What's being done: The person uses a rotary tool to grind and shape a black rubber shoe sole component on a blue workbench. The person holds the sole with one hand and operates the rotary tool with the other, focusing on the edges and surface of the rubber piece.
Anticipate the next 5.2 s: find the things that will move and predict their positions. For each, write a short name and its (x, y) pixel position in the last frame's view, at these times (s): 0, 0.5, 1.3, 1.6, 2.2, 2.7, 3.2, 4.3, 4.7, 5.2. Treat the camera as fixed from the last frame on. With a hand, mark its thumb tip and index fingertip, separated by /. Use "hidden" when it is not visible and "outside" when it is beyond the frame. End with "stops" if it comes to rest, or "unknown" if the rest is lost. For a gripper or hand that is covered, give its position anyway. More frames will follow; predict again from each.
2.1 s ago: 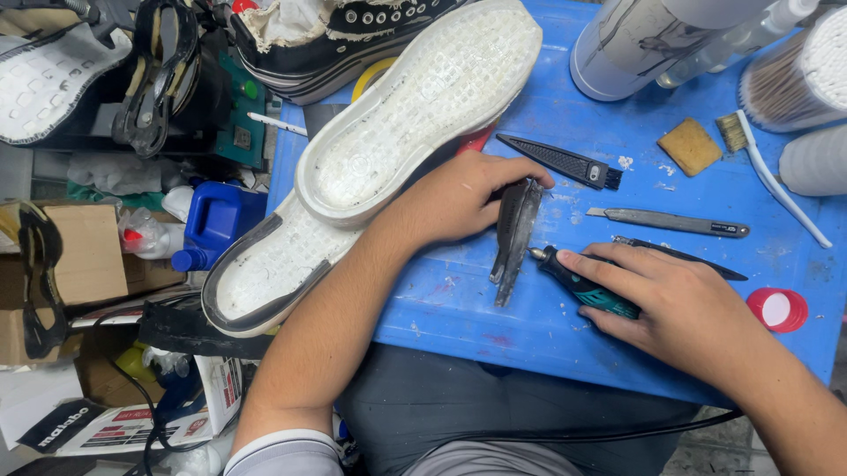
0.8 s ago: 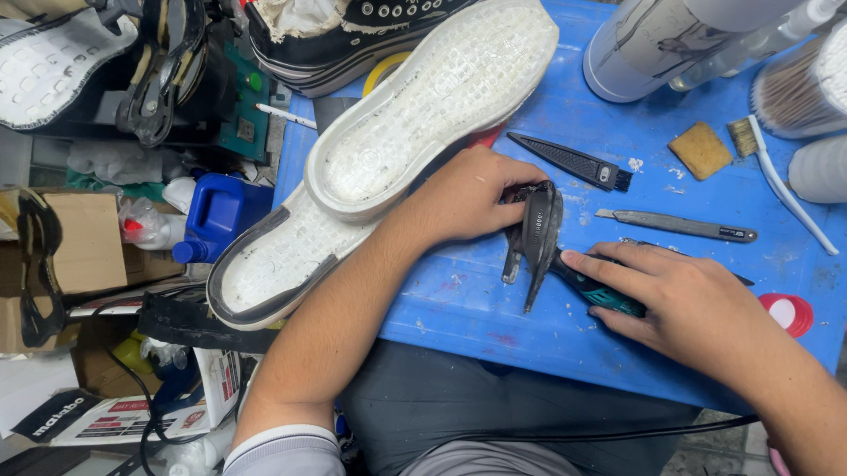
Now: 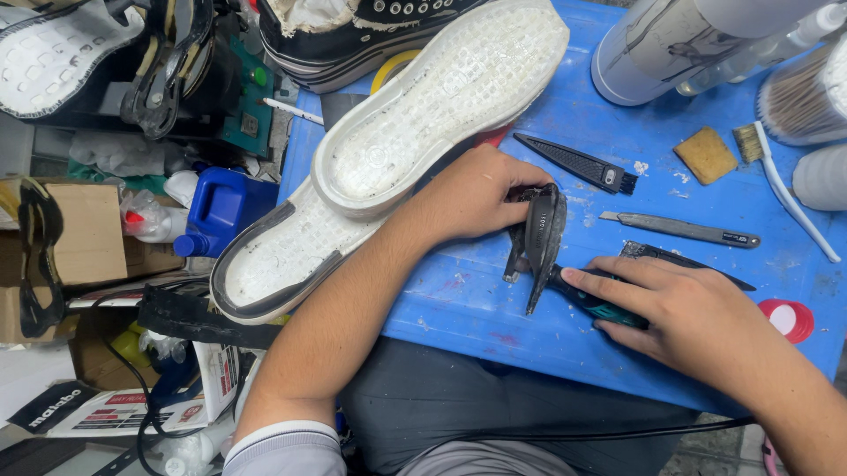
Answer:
black rubber sole piece: (541, 237) (517, 231) (516, 233) (517, 232) (519, 229) (518, 229) (520, 230) (520, 231) (521, 232) (535, 245)
teal and black rotary tool: (613, 308) (611, 299) (603, 306) (600, 316) (609, 303) (604, 312) (605, 305) (604, 310) (607, 312) (619, 284)
right hand: (604, 326)/(564, 275) (603, 320)/(565, 264) (597, 327)/(557, 269) (593, 337)/(550, 285) (594, 326)/(562, 266) (600, 332)/(556, 280) (594, 329)/(560, 270) (599, 336)/(560, 277) (598, 340)/(558, 281) (615, 310)/(578, 253)

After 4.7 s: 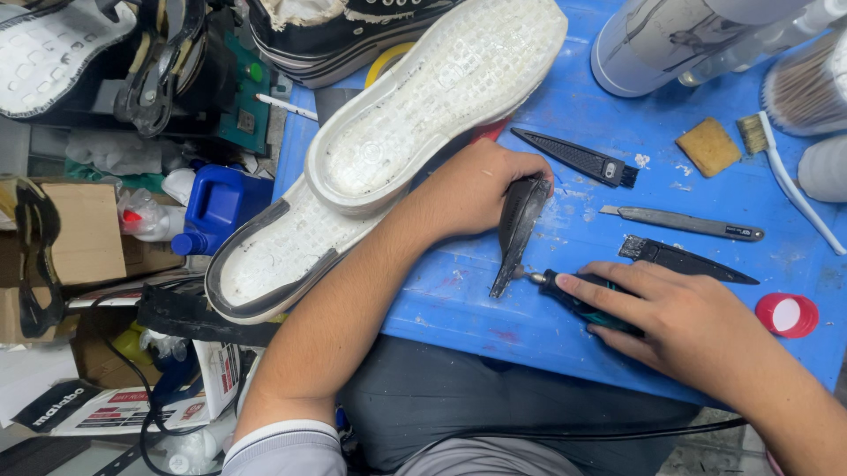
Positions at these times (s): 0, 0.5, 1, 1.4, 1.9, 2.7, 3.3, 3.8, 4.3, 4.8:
black rubber sole piece: (519, 227) (533, 240) (546, 240) (546, 240) (541, 240) (538, 238) (536, 239) (535, 239) (523, 236) (522, 236)
teal and black rotary tool: (606, 308) (618, 280) (610, 293) (608, 308) (606, 299) (606, 292) (600, 301) (600, 316) (598, 304) (593, 315)
right hand: (597, 336)/(556, 277) (614, 305)/(577, 249) (596, 313)/(565, 260) (593, 331)/(560, 284) (602, 317)/(562, 269) (602, 313)/(562, 257) (595, 321)/(554, 267) (594, 337)/(551, 289) (587, 326)/(551, 270) (583, 338)/(546, 284)

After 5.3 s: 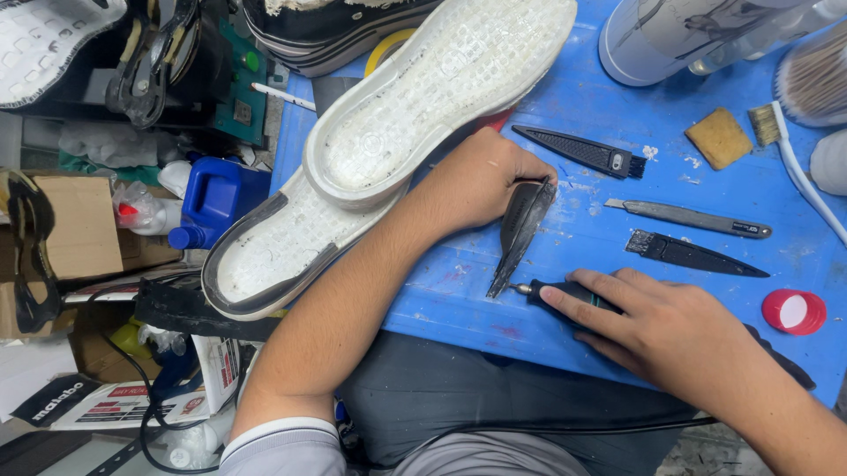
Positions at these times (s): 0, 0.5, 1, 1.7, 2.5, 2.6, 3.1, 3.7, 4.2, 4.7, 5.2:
black rubber sole piece: (523, 227) (530, 229) (515, 201) (549, 161) (570, 132) (568, 127) (565, 129) (560, 128) stops
teal and black rotary tool: (596, 319) (610, 309) (681, 344) (663, 288) (635, 249) (635, 249) (619, 250) (619, 252) (603, 259) stops
left hand: (545, 191)/(557, 179) (545, 190)/(555, 177) (551, 184)/(541, 169) (539, 187)/(522, 151) (545, 142)/(537, 110) (539, 136)/(539, 107) (539, 134)/(542, 108) (534, 132)/(544, 107) (535, 132)/(558, 109) (534, 132)/(558, 108) (529, 128)/(548, 106)
right hand: (586, 337)/(545, 289) (596, 333)/(565, 280) (656, 375)/(649, 296) (629, 313)/(653, 231) (596, 244)/(619, 168) (598, 247)/(618, 172) (584, 251)/(600, 178) (583, 251)/(599, 177) (567, 261)/(573, 191) stops

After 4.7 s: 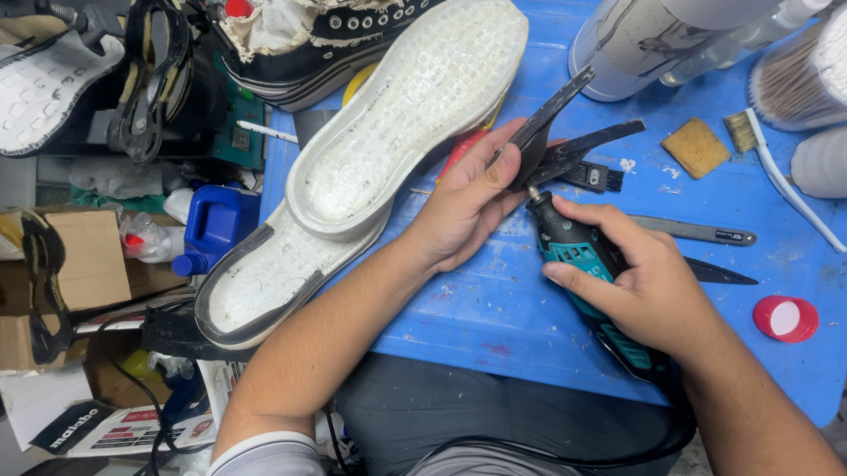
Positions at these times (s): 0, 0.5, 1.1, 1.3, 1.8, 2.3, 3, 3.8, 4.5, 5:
black rubber sole piece: (537, 149) (537, 149) (560, 146) (549, 151) (548, 190) (534, 205) (523, 212) stops
teal and black rotary tool: (586, 271) (587, 275) (624, 266) (629, 265) (668, 279) (655, 266) (634, 250) (615, 260) (607, 268) (605, 276)
left hand: (509, 149)/(537, 122) (503, 146)/(529, 120) (535, 175)/(542, 147) (533, 197)/(517, 199) (526, 198)/(532, 191) (528, 187)/(530, 174) (525, 188)/(530, 172) (519, 186)/(525, 171) (522, 191)/(530, 178) (524, 180)/(530, 163)
right hand: (550, 274)/(556, 205) (552, 280)/(554, 209) (586, 270)/(602, 193) (594, 272)/(608, 197) (635, 299)/(650, 225) (623, 288)/(610, 224) (611, 272)/(594, 215) (596, 283)/(570, 227) (594, 291)/(557, 237) (590, 300)/(555, 249)

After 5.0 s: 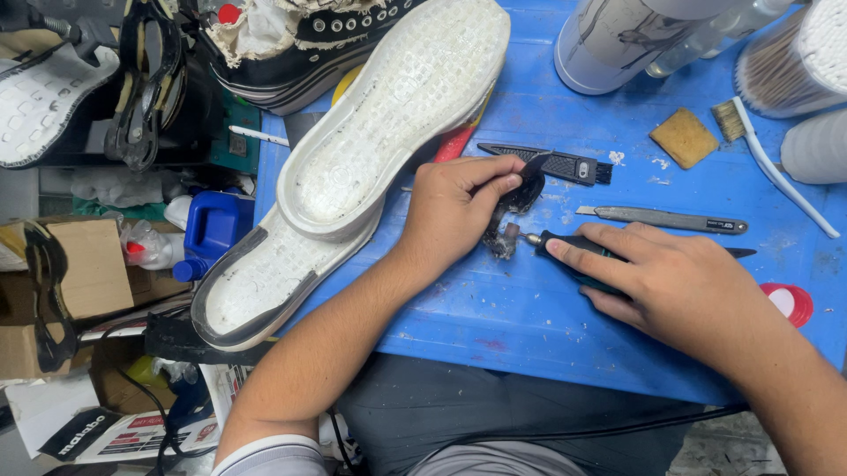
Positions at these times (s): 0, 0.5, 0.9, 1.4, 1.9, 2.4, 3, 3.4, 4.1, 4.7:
teal and black rotary tool: (598, 270) (614, 254) (607, 259) (607, 264) (615, 250) (605, 264) (610, 258) (610, 259) (621, 247) (611, 254)
right hand: (584, 295)/(548, 245) (598, 277)/(573, 222) (592, 282)/(563, 226) (591, 288)/(561, 231) (599, 272)/(574, 219) (597, 285)/(564, 235) (599, 278)/(570, 226) (598, 279)/(570, 229) (604, 269)/(583, 217) (597, 276)/(572, 226)

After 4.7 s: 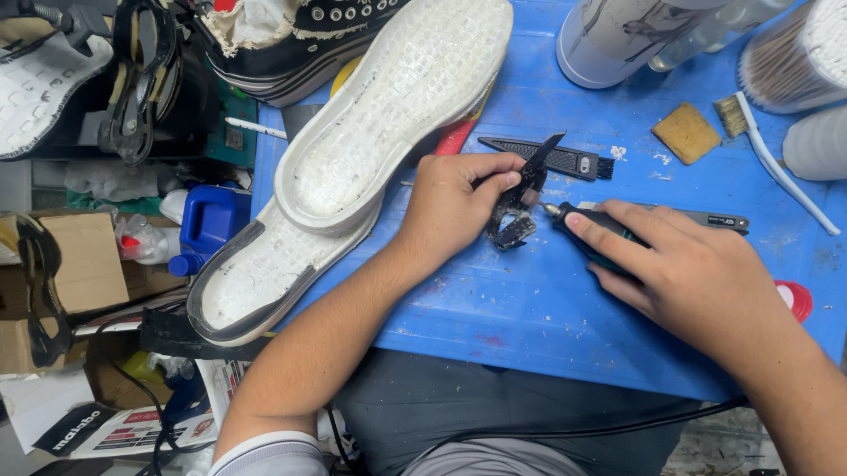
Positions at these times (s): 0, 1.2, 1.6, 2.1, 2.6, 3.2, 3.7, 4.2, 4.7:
teal and black rotary tool: (614, 250) (610, 253) (615, 249) (614, 249) (610, 256) (611, 256) (619, 258) (650, 262) (646, 259)
left hand: (514, 175)/(523, 161) (517, 173)/(527, 159) (517, 173)/(530, 158) (515, 172)/(527, 158) (518, 175)/(529, 161) (518, 172)/(533, 158) (517, 168)/(520, 151) (520, 174)/(526, 164) (512, 155)/(536, 181)
right hand: (599, 272)/(574, 222) (595, 275)/(569, 222) (600, 273)/(576, 223) (597, 272)/(574, 221) (596, 279)/(568, 227) (595, 277)/(569, 224) (600, 282)/(579, 228) (619, 283)/(610, 219) (617, 284)/(607, 218)

